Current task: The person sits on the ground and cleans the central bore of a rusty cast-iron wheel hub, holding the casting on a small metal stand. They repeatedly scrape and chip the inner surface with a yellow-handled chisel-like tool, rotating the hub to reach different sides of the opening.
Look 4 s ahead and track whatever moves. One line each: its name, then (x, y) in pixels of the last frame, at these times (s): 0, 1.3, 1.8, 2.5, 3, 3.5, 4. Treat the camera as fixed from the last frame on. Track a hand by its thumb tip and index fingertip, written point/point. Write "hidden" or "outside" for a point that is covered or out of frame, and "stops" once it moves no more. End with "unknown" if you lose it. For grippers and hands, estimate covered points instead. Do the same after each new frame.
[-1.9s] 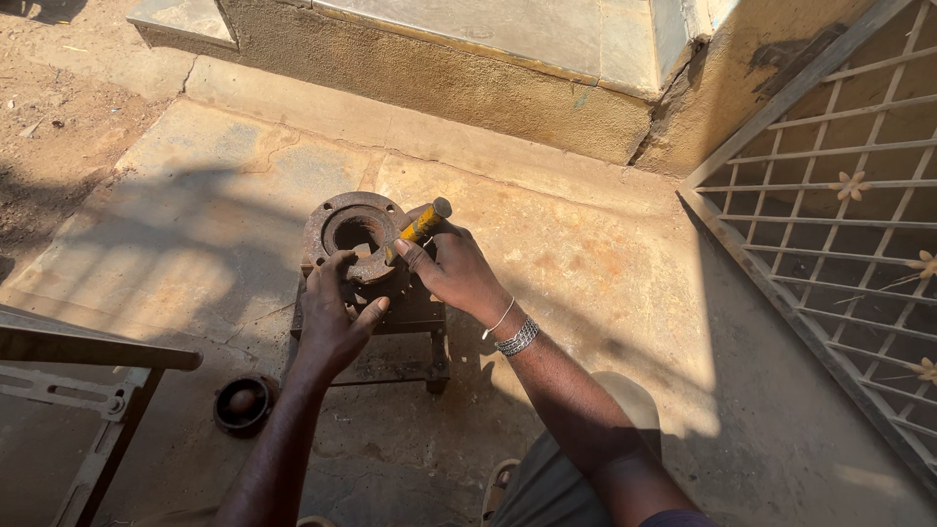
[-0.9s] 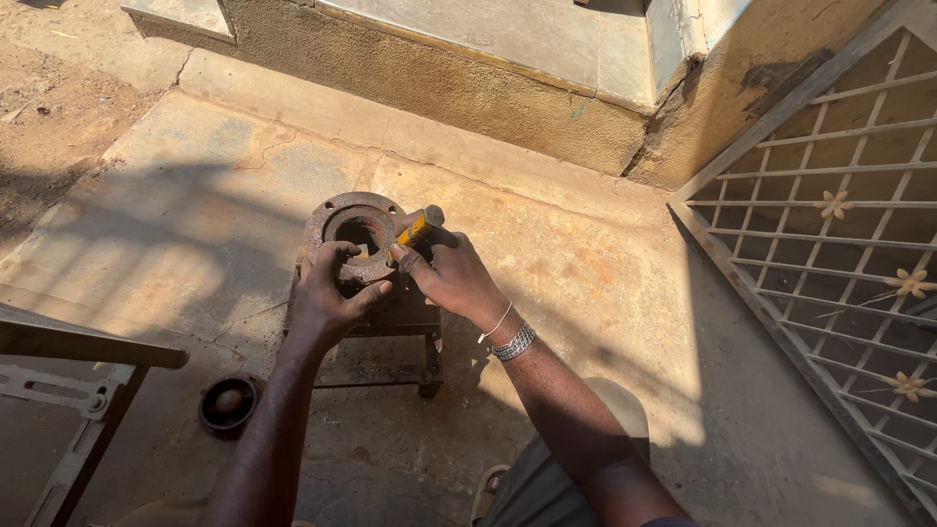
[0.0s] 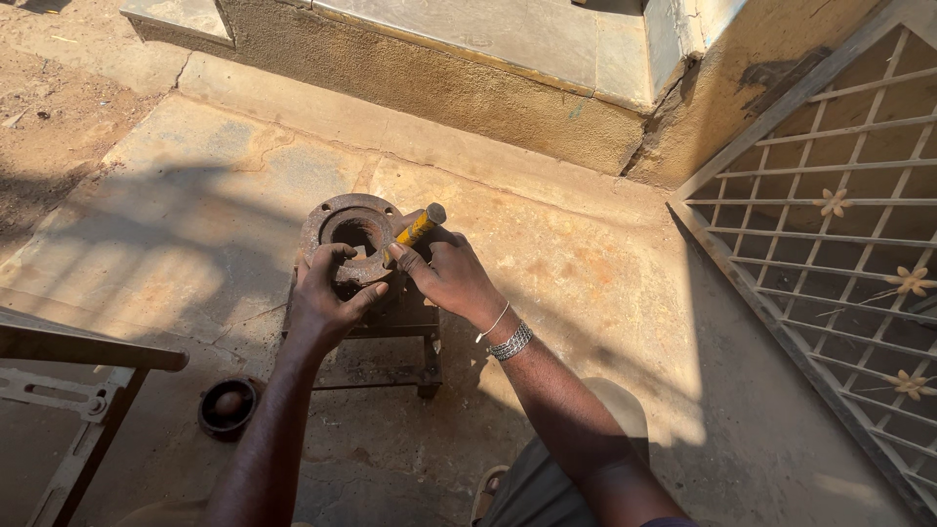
rusty cast-iron hub: (356, 242) (358, 241) (357, 240) (370, 233) (381, 228) (390, 226) (391, 226)
yellow-handled chisel: (414, 231) (416, 231) (417, 233) (442, 245) (466, 234) (456, 220) (453, 208)
left hand: (386, 291)/(352, 252) (388, 288)/(351, 249) (392, 288)/(355, 252) (406, 280)/(363, 239) (420, 272)/(365, 221) (435, 263)/(384, 234) (436, 264)/(386, 234)
right hand: (395, 251)/(422, 272) (396, 249)/(415, 259) (396, 247)/(403, 233) (410, 243)/(422, 247) (437, 220)/(439, 230) (429, 211)/(435, 223) (426, 200)/(434, 216)

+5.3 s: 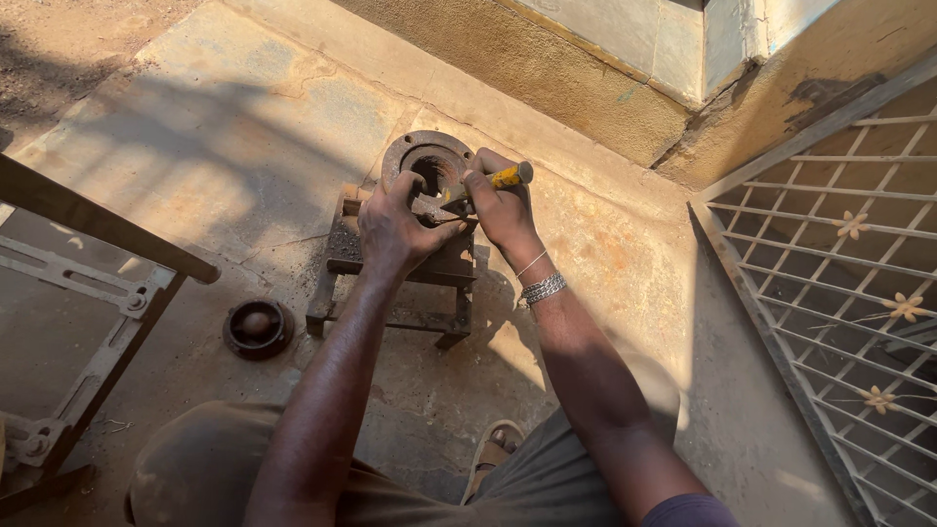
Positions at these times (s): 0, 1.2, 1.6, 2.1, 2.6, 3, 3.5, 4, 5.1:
yellow-handled chisel: (489, 183) (494, 181) (528, 179) (526, 178) (524, 185) (515, 181) (511, 182) (514, 194) (490, 185)
left hand: (465, 229)/(422, 186) (466, 227)/(424, 184) (464, 229)/(424, 185) (466, 227)/(426, 182) (466, 227)/(426, 183) (464, 230)/(424, 183) (467, 226)/(425, 180) (468, 232)/(421, 159) (472, 221)/(423, 171)
right hand: (478, 165)/(482, 184) (486, 164)/(492, 183) (502, 162)/(501, 179) (498, 161)/(496, 180) (494, 166)/(499, 185) (500, 165)/(499, 183) (497, 165)/(494, 183) (496, 174)/(492, 189) (485, 166)/(482, 183)

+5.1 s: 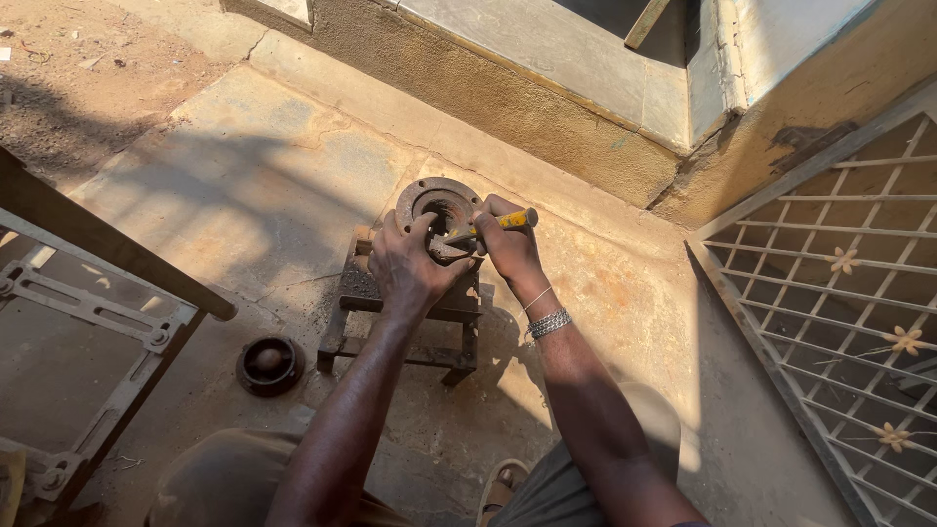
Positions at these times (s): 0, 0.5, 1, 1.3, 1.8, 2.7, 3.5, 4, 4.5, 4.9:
yellow-handled chisel: (493, 225) (497, 231) (497, 233) (508, 233) (513, 224) (491, 229) (492, 230) (476, 240) (482, 267) (471, 272)
left hand: (477, 259)/(430, 213) (477, 265)/(436, 223) (481, 260)/(439, 224) (476, 268)/(434, 221) (482, 271)/(434, 227) (477, 274)/(431, 226) (470, 269)/(440, 219) (462, 271)/(432, 222) (463, 277)/(433, 224) (449, 281)/(422, 230)
right hand: (488, 208)/(485, 223) (498, 209)/(492, 225) (492, 218)/(493, 233) (493, 219)/(489, 232) (500, 210)/(499, 226) (488, 212)/(486, 229) (480, 222)/(482, 236) (465, 229)/(462, 239) (476, 251)/(467, 260) (472, 262)/(461, 270)

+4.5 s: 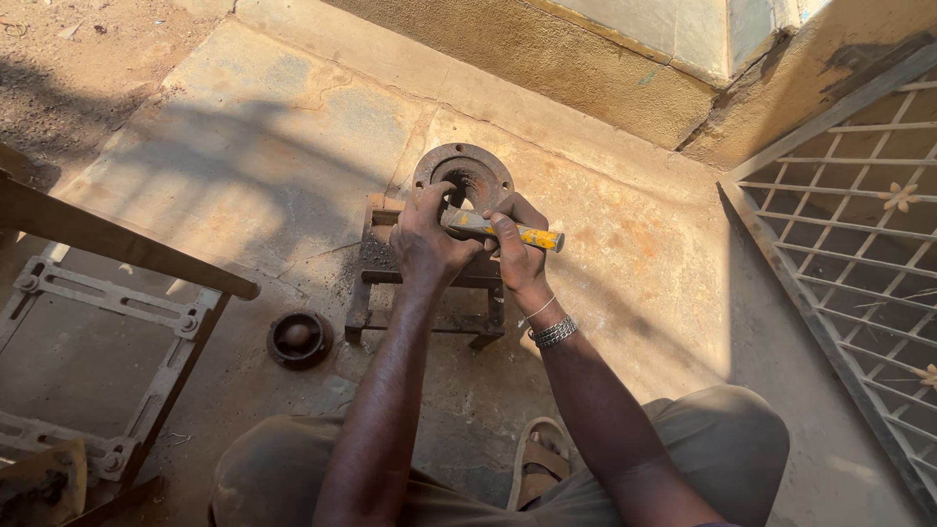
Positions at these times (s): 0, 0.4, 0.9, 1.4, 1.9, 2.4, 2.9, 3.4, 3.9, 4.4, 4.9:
rusty cast-iron hub: (463, 190) (451, 196) (433, 199) (431, 184) (462, 180) (471, 180) (477, 175) (475, 177) stops
yellow-handled chisel: (504, 230) (492, 235) (470, 246) (472, 226) (548, 190) (549, 170) (563, 168) (556, 174) (547, 185) (541, 196) (546, 190)
left hand: (484, 239)/(449, 186) (470, 245)/(439, 193) (437, 247)/(421, 194) (443, 243)/(419, 183) (489, 238)/(448, 189) (503, 237)/(459, 187) (506, 234)/(465, 179) (500, 230)/(464, 182) (493, 238)/(458, 179) (493, 236)/(456, 176) (496, 237)/(462, 183)
right hand: (497, 213)/(488, 222) (493, 223)/(481, 233) (474, 231)/(461, 237) (469, 204)/(458, 210) (523, 179)/(528, 192) (524, 162)/(533, 181) (539, 155)/(544, 175) (526, 161)/(539, 181) (525, 176)/(529, 189) (519, 183)/(522, 197) (526, 178)/(526, 192)

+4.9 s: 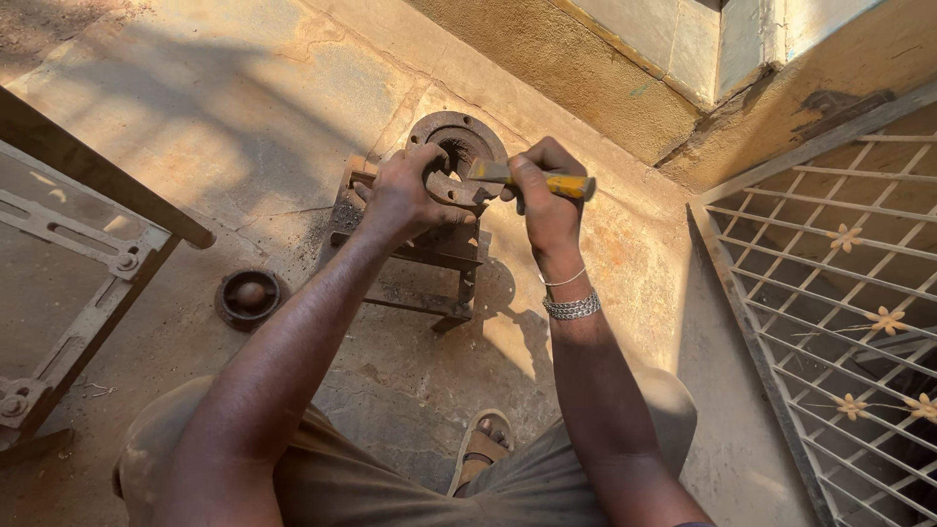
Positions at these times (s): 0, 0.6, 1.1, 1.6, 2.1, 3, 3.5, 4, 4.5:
yellow-handled chisel: (533, 179) (551, 178) (553, 182) (543, 180) (543, 179) (504, 167) (500, 166) (545, 169) (541, 173)
left hand: (474, 222)/(447, 161) (484, 220)/(442, 173) (483, 219)/(447, 172) (465, 221)/(453, 173) (485, 213)/(449, 162) (481, 221)/(437, 117) (474, 221)/(432, 120) (473, 219)/(436, 123) (469, 225)/(444, 135)
right hand: (514, 163)/(512, 178) (548, 151)/(543, 172) (558, 154)/(545, 171) (540, 154)/(535, 174) (541, 159)/(533, 174) (496, 144)/(499, 161) (488, 142)/(494, 165) (547, 140)/(539, 162) (543, 146)/(532, 166)

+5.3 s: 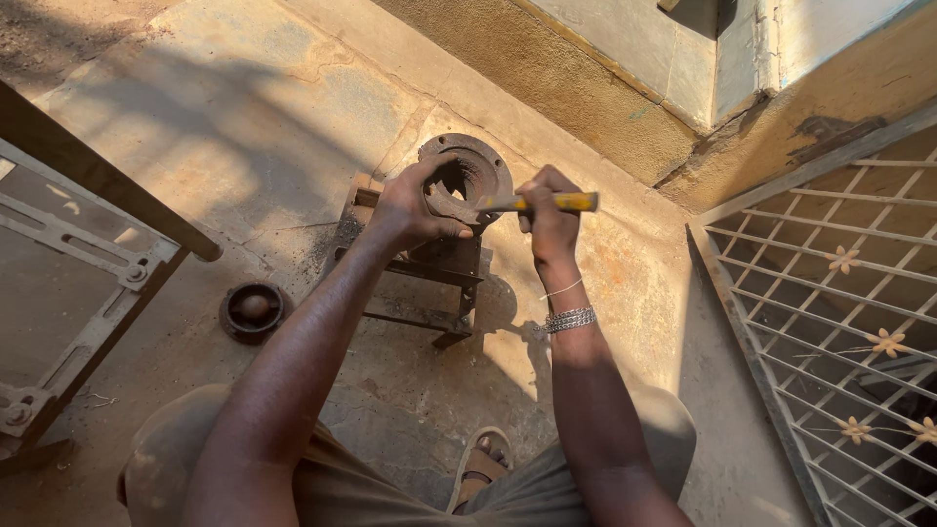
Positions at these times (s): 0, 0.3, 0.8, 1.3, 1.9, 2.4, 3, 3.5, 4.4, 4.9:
yellow-handled chisel: (539, 203) (526, 204) (526, 210) (524, 218) (537, 215) (535, 213) (551, 221) (539, 207) stops
left hand: (471, 237)/(452, 153) (473, 236)/(455, 160) (470, 236)/(455, 177) (472, 236)/(449, 182) (472, 234)/(452, 183) (471, 234)/(448, 185) (474, 233)/(450, 183) (475, 232)/(454, 176) (472, 233)/(457, 167) (471, 235)/(455, 167)
right hand: (533, 181)/(531, 202) (520, 186)/(525, 209) (514, 192)/(520, 213) (510, 199)/(521, 218) (519, 195)/(526, 218) (515, 197)/(524, 216) (540, 198)/(538, 202) (529, 187)/(526, 194) (506, 188)/(510, 203) (511, 189)/(514, 202)

